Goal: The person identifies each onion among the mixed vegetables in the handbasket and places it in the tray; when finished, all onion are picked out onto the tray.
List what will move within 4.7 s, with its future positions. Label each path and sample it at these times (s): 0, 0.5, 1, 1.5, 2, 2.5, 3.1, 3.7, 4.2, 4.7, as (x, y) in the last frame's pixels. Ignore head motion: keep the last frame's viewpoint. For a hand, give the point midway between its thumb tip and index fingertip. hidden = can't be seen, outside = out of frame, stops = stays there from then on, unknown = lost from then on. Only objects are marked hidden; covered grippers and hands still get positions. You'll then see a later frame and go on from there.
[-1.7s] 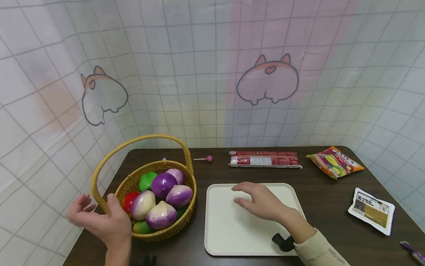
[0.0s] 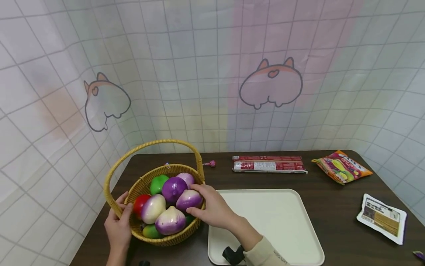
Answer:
white and purple onion: (189, 200) (189, 197) (208, 186) (226, 184) (228, 185) (233, 190) (229, 196) (223, 200) (222, 201) (221, 203)
right hand: (189, 195) (188, 194) (206, 184) (222, 184) (223, 179) (230, 183) (226, 193) (222, 197) stops

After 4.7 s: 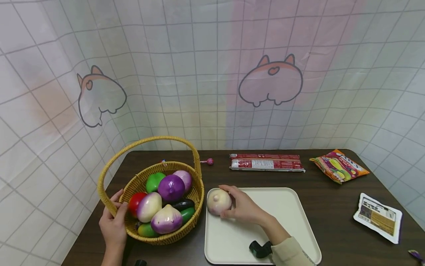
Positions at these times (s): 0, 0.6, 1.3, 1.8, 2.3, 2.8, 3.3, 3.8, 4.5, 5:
white and purple onion: (167, 219) (167, 219) (167, 219) (167, 219) (162, 221) (167, 214) (179, 210) (205, 202) (247, 175) (260, 170)
right hand: (219, 198) (222, 191) (197, 200) (172, 207) (161, 214) (166, 210) (179, 206) (204, 198) (243, 174) (254, 170)

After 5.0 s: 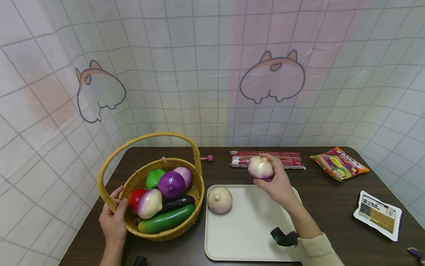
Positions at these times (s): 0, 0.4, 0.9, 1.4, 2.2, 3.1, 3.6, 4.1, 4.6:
white and purple onion: (260, 168) (266, 171) (261, 184) (251, 195) (246, 198) (245, 197) (249, 200) stops
right hand: (254, 167) (259, 166) (254, 180) (248, 189) (244, 193) (245, 188) (251, 177) (246, 174) (221, 184)

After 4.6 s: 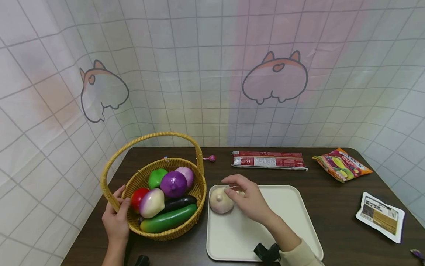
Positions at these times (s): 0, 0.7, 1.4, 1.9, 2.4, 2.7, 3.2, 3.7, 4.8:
dark purple onion: (174, 185) (174, 185) (174, 183) (170, 186) (168, 190) (169, 192) (176, 189) (190, 196) (239, 206)
right hand: (223, 184) (182, 189) (172, 178) (169, 183) (168, 186) (167, 188) (173, 186) (187, 189) (232, 198)

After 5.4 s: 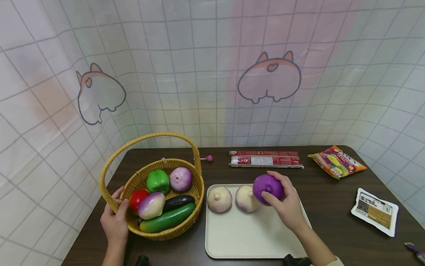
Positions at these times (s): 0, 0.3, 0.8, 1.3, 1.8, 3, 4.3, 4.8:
dark purple onion: (268, 189) (278, 190) (282, 192) (280, 194) (277, 196) stops
right hand: (263, 180) (274, 179) (279, 181) (277, 184) (274, 186) (273, 187) (261, 181) (206, 195)

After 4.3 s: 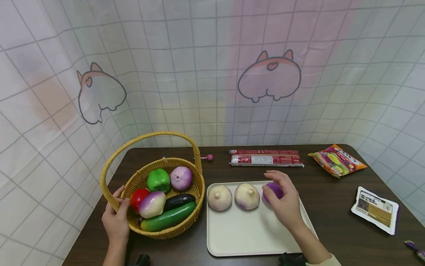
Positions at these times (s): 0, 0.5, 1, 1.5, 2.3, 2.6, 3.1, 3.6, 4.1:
white and purple onion: (152, 205) (152, 205) (152, 205) (152, 205) (152, 205) (152, 207) (151, 208) (158, 205) (171, 204)
right hand: (262, 179) (207, 194) (176, 200) (164, 195) (154, 197) (153, 202) (151, 206) (155, 201) (168, 200)

